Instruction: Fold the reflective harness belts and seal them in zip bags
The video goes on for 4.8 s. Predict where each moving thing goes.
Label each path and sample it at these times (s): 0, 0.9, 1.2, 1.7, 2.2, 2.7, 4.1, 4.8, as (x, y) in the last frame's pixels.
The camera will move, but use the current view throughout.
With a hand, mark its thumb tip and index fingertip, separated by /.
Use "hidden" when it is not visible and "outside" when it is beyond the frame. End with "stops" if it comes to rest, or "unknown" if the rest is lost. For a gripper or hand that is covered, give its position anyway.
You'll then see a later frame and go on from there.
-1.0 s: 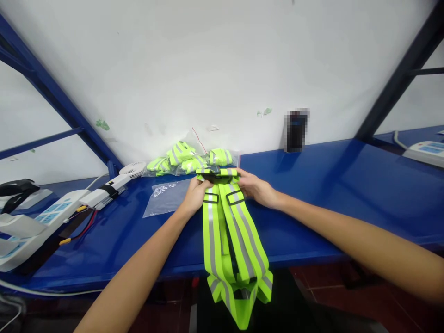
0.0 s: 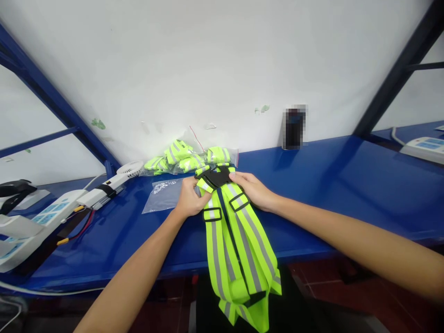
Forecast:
left hand: (211, 189)/(205, 194) (220, 181)/(221, 175) (219, 182)/(221, 178) (228, 190)/(230, 184) (229, 193)/(232, 186) (228, 191)/(228, 182) (218, 184)/(222, 176) (219, 177)/(213, 163)
right hand: (229, 174)/(222, 179) (225, 185)/(224, 180) (226, 194)/(229, 189) (229, 187)/(226, 184) (235, 188)/(225, 188) (229, 186)/(218, 182) (226, 181)/(228, 182) (225, 179)/(224, 169)

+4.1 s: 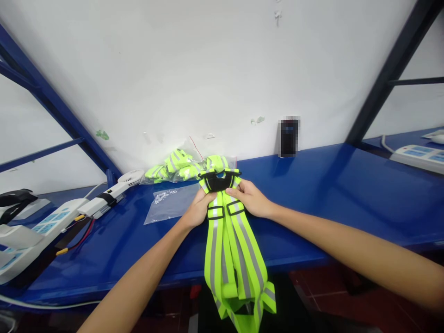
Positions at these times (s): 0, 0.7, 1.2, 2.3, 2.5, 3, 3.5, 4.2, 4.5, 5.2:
left hand: (217, 192)/(222, 184) (218, 185)/(213, 172) (218, 185)/(210, 178) (219, 189)/(214, 175) (221, 190)/(215, 175) (222, 189)/(215, 176) (223, 191)/(213, 176) (222, 191)/(211, 181) stops
right hand: (225, 189)/(227, 190) (224, 187)/(223, 177) (232, 178)/(223, 177) (228, 192)/(227, 166) (229, 191)/(231, 158) (228, 195)/(231, 157) (229, 195)/(233, 155) (228, 191)/(222, 181) (229, 189)/(222, 178) (229, 197)/(223, 171)

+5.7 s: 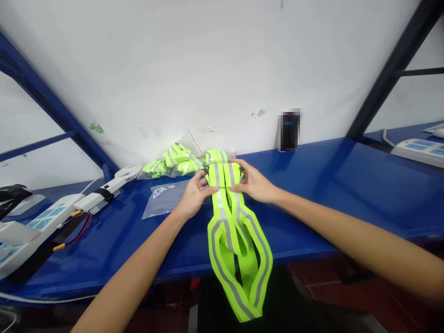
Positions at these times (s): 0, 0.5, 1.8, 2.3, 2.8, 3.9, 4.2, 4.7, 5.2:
neon yellow reflective harness belt: (233, 229) (235, 227) (231, 226) (229, 225) (226, 220) (224, 217) (226, 209) (229, 209) (227, 214)
left hand: (221, 188)/(213, 173) (223, 189)/(213, 170) (220, 183)/(212, 163) (217, 186)/(215, 176) (221, 182)/(215, 168) (217, 179)/(208, 164) (212, 175)/(203, 164) (213, 175)/(205, 164) (220, 184)/(208, 164)
right hand: (229, 189)/(226, 162) (231, 190)/(226, 165) (229, 184)/(227, 173) (228, 185)/(224, 180) (233, 190)/(223, 175) (226, 187)/(224, 180) (228, 177)/(230, 173) (229, 178)/(228, 171) (231, 183)/(226, 168)

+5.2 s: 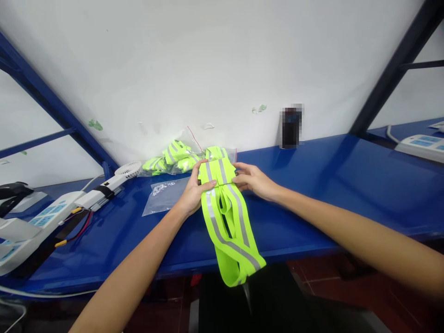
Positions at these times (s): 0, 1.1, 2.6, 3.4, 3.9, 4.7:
neon yellow reflective harness belt: (227, 211) (221, 196) (223, 202) (226, 202) (224, 189) (223, 191)
left hand: (220, 181)/(208, 161) (215, 177)/(208, 165) (215, 173)/(216, 171) (218, 174)/(220, 170) (216, 182)/(207, 166) (218, 187)/(209, 167)
right hand: (231, 180)/(226, 165) (232, 169)/(230, 162) (227, 194)/(223, 169) (233, 186)/(225, 170) (238, 175)/(232, 155) (228, 187)/(223, 167)

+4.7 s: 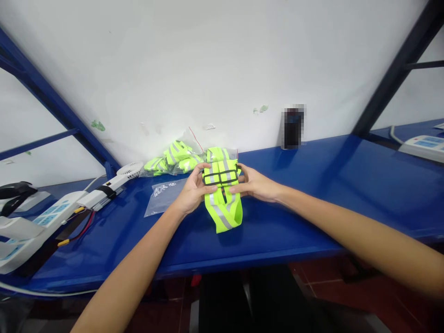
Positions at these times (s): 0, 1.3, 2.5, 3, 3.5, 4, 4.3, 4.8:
neon yellow reflective harness belt: (223, 191) (225, 182) (223, 186) (232, 169) (228, 187) (231, 180) (225, 183) (221, 191)
left hand: (218, 188)/(210, 168) (224, 185)/(222, 175) (224, 192)/(226, 184) (214, 190)/(210, 162) (221, 192)/(227, 172) (230, 203)/(239, 196) (225, 187)/(225, 181) (222, 183)/(220, 176)
right hand: (228, 188)/(224, 167) (231, 182)/(237, 167) (228, 186)/(223, 171) (239, 170)/(239, 152) (233, 183)/(228, 165) (238, 179)/(232, 162) (237, 188)/(223, 171) (224, 187)/(220, 178)

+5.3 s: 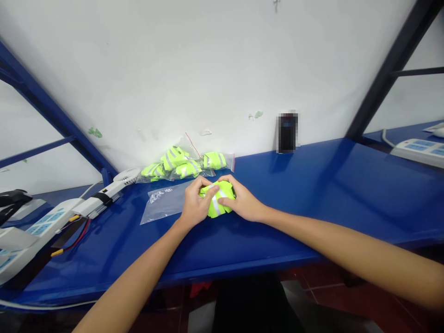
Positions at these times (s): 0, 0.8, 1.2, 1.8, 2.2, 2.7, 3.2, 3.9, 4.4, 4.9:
neon yellow reflective harness belt: (218, 198) (233, 187) (236, 184) (233, 188) (233, 187) (230, 187) (226, 192) (221, 198) (219, 201) (216, 200)
clear zip bag with red seal: (164, 203) (164, 203) (177, 200) (192, 193) (193, 193) (196, 194) (199, 197) (204, 199) (216, 197) (221, 201)
left hand: (217, 187)/(213, 191) (209, 198)/(207, 176) (207, 205)/(202, 174) (233, 203)/(234, 175) (239, 202)/(239, 176) (233, 204)/(226, 168) (237, 204)/(229, 171) (229, 210)/(226, 176) (228, 207)/(233, 181) (225, 204)/(230, 175)
right hand: (218, 199)/(218, 185) (231, 172)/(237, 176) (234, 168)/(240, 175) (232, 172)/(238, 180) (231, 172)/(235, 180) (231, 170)/(236, 178) (230, 173)/(225, 176) (226, 194)/(218, 186) (222, 200)/(221, 190) (219, 204)/(221, 201)

